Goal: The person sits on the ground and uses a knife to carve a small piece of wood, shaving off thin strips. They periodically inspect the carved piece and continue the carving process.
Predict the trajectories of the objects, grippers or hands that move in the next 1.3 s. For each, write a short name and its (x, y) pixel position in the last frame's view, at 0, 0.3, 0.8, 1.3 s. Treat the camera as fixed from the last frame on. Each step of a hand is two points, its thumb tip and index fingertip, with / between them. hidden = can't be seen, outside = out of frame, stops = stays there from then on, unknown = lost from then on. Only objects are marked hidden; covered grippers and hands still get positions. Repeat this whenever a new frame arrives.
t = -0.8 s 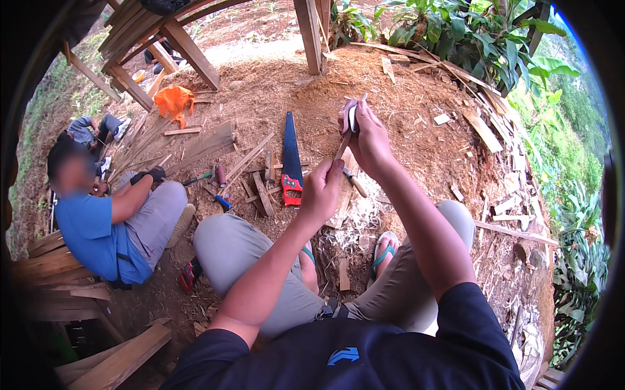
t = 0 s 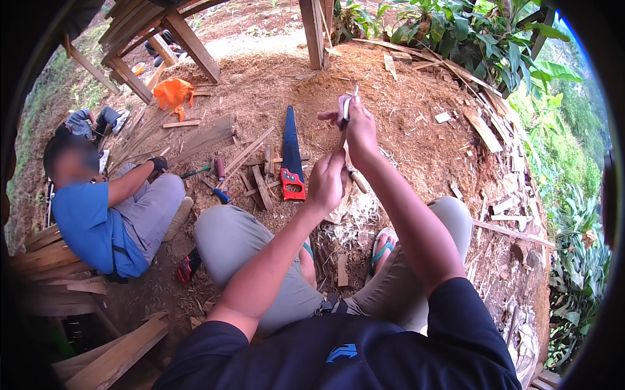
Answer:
folded piece of sandpaper: (344, 110) (331, 122) (326, 116) (354, 95)
right hand: (360, 94)/(339, 106) (353, 99)/(332, 115) (344, 95)/(325, 108) (371, 83)/(349, 90)

